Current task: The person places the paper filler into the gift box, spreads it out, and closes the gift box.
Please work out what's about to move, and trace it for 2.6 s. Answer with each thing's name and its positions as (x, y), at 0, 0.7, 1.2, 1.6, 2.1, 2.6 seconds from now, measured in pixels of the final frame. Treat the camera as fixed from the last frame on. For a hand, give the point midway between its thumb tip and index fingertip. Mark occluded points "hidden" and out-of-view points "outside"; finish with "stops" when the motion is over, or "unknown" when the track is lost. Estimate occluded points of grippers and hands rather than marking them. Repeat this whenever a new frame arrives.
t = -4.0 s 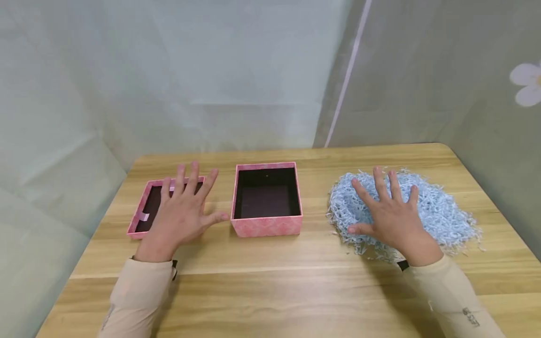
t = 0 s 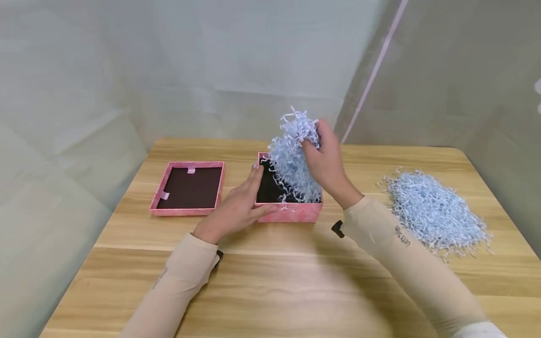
clump of blue shredded paper: (295, 158) (281, 182) (278, 183) stops
right hand: (295, 136) (277, 173) (278, 194) (280, 197) (256, 186) (268, 193)

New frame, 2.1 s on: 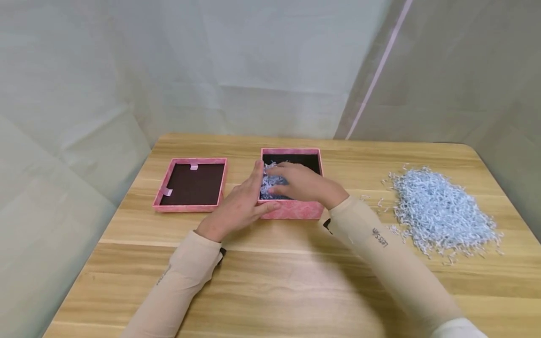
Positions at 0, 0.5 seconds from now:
right hand: (258, 183) (271, 190)

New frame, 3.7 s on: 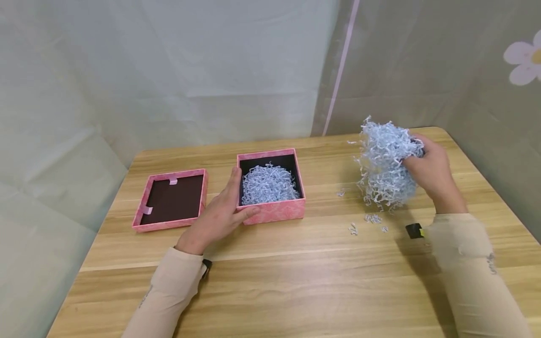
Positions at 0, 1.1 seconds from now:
clump of blue shredded paper: (387, 162) (332, 113)
right hand: (396, 145) (331, 93)

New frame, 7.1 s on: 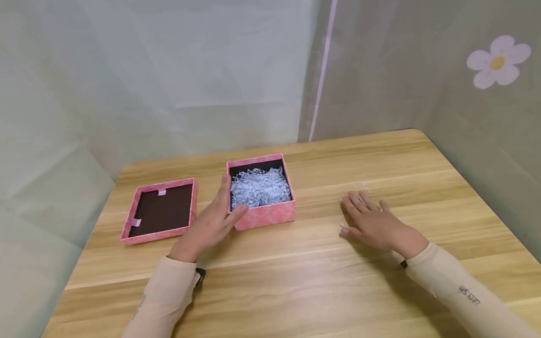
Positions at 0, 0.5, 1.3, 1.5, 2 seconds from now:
right hand: (333, 214) (341, 200) unknown

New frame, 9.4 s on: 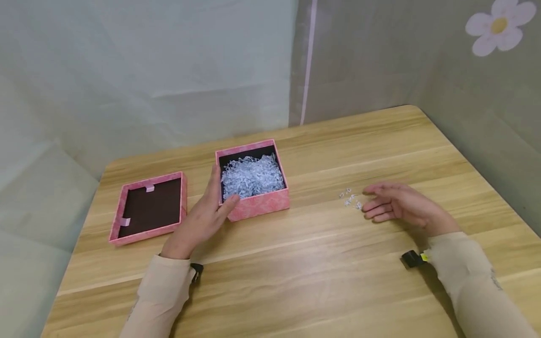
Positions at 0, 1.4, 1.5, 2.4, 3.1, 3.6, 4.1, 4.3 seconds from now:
tiny pinch of blue paper scraps: (351, 198) (343, 194) (343, 194) (340, 190) (341, 189) (341, 191) (339, 190) (336, 167)
right hand: (359, 190) (341, 188) (341, 189) (344, 188) (330, 188) (330, 191) (331, 187) (327, 173)

